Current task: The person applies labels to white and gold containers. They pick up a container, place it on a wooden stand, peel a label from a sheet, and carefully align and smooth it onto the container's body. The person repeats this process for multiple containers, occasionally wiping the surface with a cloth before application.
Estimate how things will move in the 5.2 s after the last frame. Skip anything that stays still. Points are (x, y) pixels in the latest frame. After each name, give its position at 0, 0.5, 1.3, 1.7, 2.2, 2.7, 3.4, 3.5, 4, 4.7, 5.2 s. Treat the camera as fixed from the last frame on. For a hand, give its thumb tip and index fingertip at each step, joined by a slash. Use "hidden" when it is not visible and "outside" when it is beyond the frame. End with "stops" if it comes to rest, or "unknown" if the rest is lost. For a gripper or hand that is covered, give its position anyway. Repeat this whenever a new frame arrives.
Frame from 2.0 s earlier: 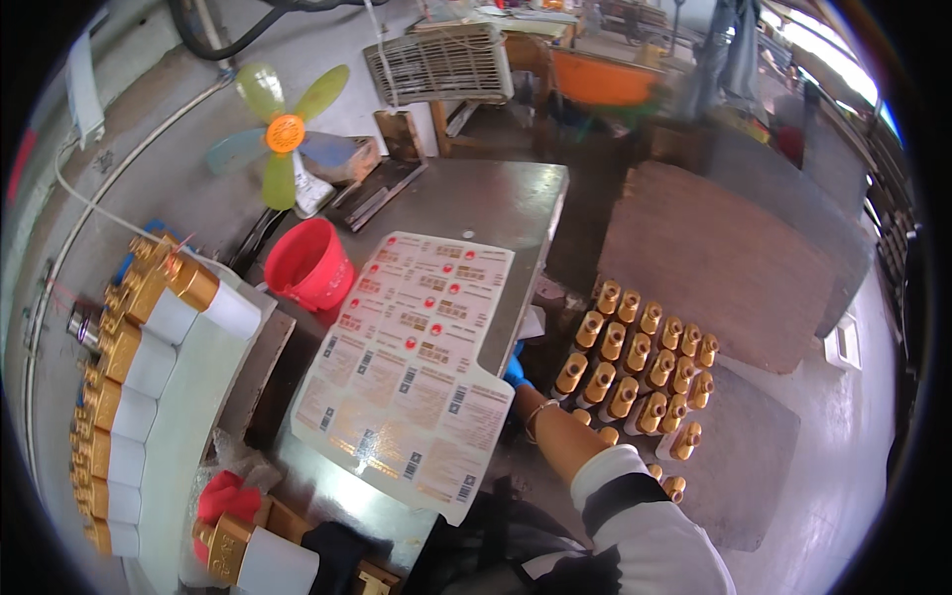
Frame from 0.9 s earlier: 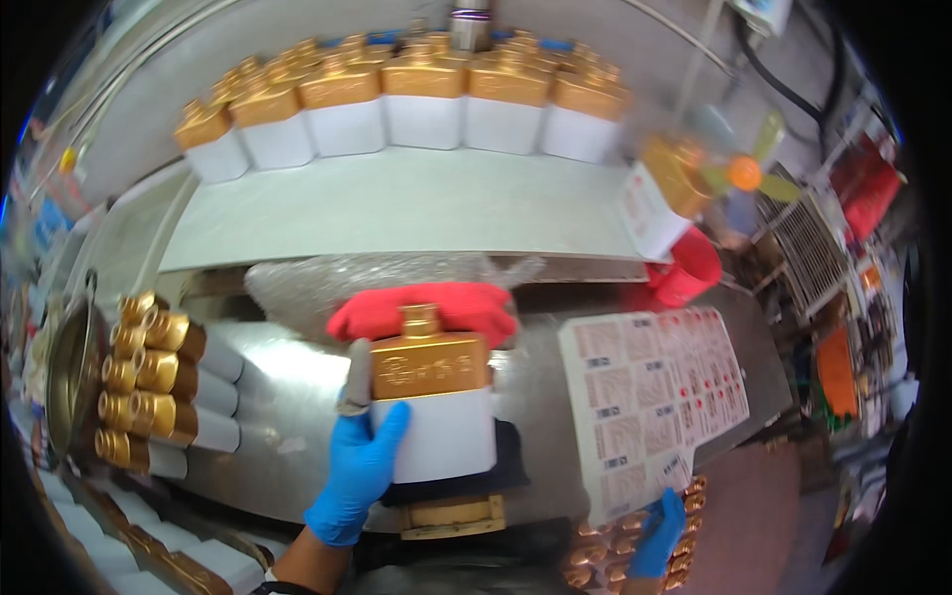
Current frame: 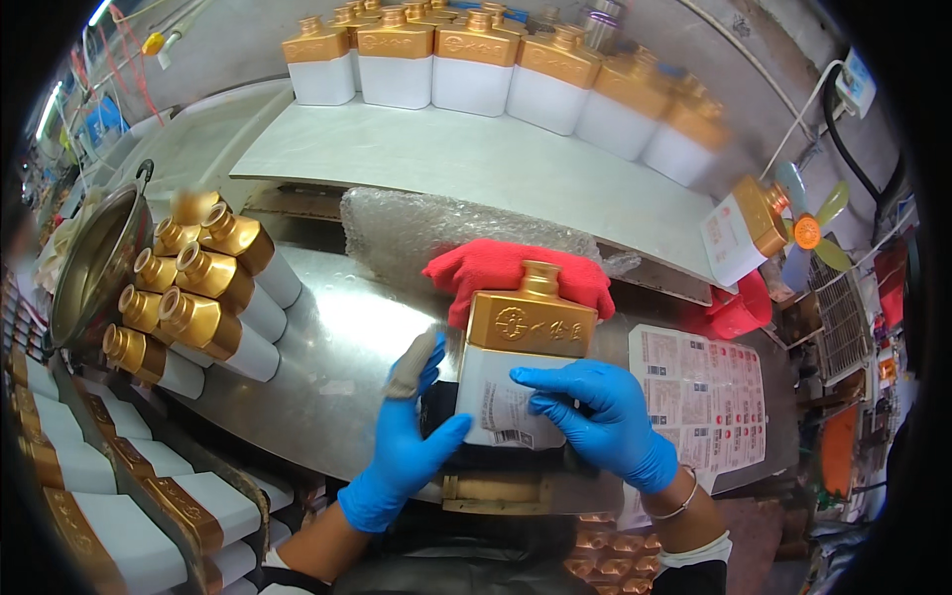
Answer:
clear printed label: (513, 415) (520, 403) (518, 400) (520, 408) (511, 406) (511, 405) (517, 404) (517, 403) (517, 405) (529, 403) (712, 345)
small dark scraper: hidden hidden hidden hidden (553, 455) (559, 460) hidden hidden hidden hidden (719, 419)
left hand: (470, 416)/(436, 341) (506, 411)/(465, 328) (508, 422)/(487, 362) (497, 406)/(470, 336) (482, 373)/(466, 330) (509, 382)/(463, 318) (484, 439)/(439, 335) (485, 444)/(449, 338) (479, 442)/(449, 348) (500, 431)/(507, 348) (479, 475)/(493, 433)
right hand: (541, 406)/(524, 374) (578, 380)/(611, 328) (533, 425)/(568, 365) (537, 414)/(557, 361) (541, 374)/(551, 360) (539, 390)/(551, 360) (539, 458)/(576, 378) (538, 459)/(578, 378) (539, 459)/(577, 381) (590, 444)/(529, 466) (725, 350)/(718, 330)

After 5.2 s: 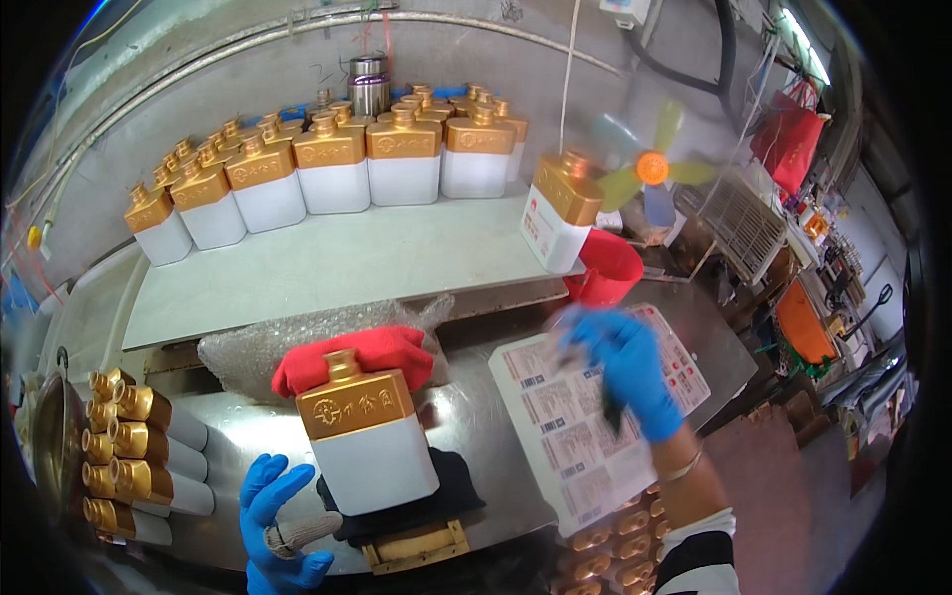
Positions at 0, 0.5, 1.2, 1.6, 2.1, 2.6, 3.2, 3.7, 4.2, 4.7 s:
clear printed label: (565, 342) (502, 394) (380, 477) (386, 461) stops
small dark scraper: (611, 405) hidden hidden hidden (460, 523) stops
left hand: (338, 538)/(336, 504) (326, 510)/(333, 493) (368, 480)/(321, 422) (332, 465)/(283, 429) (380, 483)/(347, 443) (354, 464)/(323, 427) stops
right hand: (585, 339)/(571, 324) (608, 261)/(612, 260) (411, 477)/(393, 443) (425, 451)/(448, 400) (416, 474)/(436, 423) stops

